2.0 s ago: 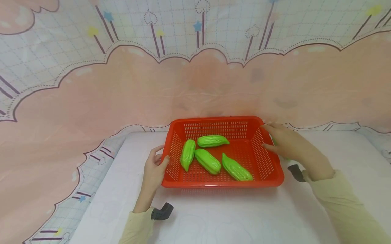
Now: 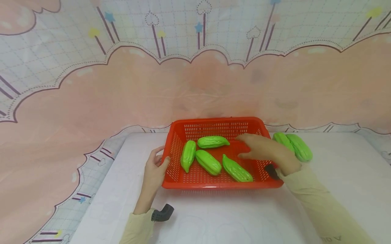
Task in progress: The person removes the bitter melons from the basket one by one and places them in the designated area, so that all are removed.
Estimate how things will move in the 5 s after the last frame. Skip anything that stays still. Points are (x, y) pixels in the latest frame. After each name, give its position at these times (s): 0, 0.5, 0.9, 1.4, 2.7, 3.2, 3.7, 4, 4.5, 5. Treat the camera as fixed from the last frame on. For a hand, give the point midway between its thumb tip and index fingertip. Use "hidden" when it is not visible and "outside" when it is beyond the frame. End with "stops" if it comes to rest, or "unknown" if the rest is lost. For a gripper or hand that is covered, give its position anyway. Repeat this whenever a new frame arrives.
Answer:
green bitter melon: (237, 170) (237, 170) (237, 170) (237, 170) (239, 166) (241, 163) (245, 159) (249, 156) (255, 153) (261, 149)
right hand: (233, 147) (229, 154) (227, 157) (225, 163) (228, 160) (231, 157) (236, 154) (240, 152) (246, 148) (252, 146)

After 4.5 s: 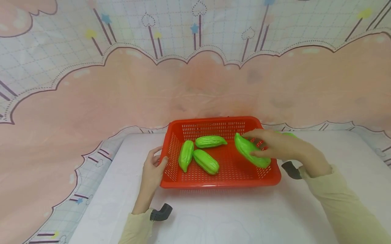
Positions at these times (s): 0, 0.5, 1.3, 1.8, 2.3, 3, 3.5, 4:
green bitter melon: (251, 152) (257, 148) (269, 144) (277, 145) (287, 142) (299, 140) (307, 139) (313, 139)
right hand: (242, 147) (248, 145) (259, 140) (266, 139) (276, 137) (290, 132) (299, 131) (305, 131)

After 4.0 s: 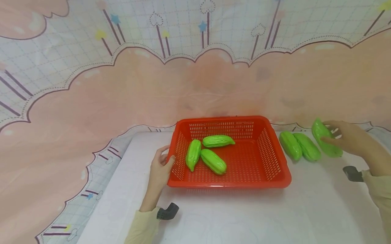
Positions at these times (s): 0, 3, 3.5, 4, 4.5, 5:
green bitter melon: (326, 140) hidden (325, 148) stops

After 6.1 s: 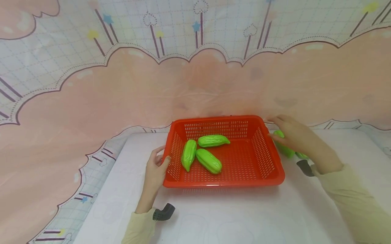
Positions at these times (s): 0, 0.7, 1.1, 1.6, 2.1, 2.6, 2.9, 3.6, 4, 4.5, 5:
right hand: (264, 129) (252, 130) (245, 131) (237, 132) (230, 135) (226, 137) (223, 138) (215, 138) (211, 139) (209, 140) (208, 141)

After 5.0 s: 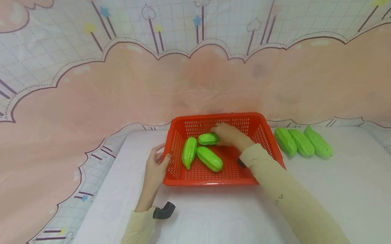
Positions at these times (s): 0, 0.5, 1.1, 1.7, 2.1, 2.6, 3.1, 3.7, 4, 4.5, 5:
green bitter melon: (213, 139) (213, 140) (214, 139) (218, 136) (221, 136) (228, 136) (235, 138) (243, 139) (248, 140) (256, 141) (263, 141)
right hand: (209, 139) (209, 141) (212, 141) (216, 138) (219, 137) (226, 138) (232, 139) (241, 141) (246, 142) (255, 142) (261, 146)

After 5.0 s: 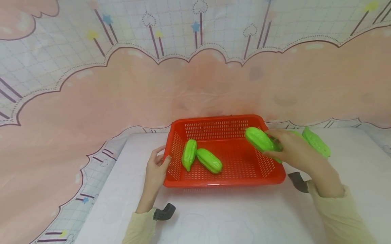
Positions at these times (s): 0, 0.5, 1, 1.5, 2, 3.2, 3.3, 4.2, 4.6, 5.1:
green bitter melon: (261, 142) (271, 142) (280, 146) (289, 150) (299, 159) (306, 175) stops
right hand: (259, 146) (267, 146) (276, 147) (286, 152) (297, 161) (303, 176) (303, 176) (302, 173) (302, 168) (295, 162)

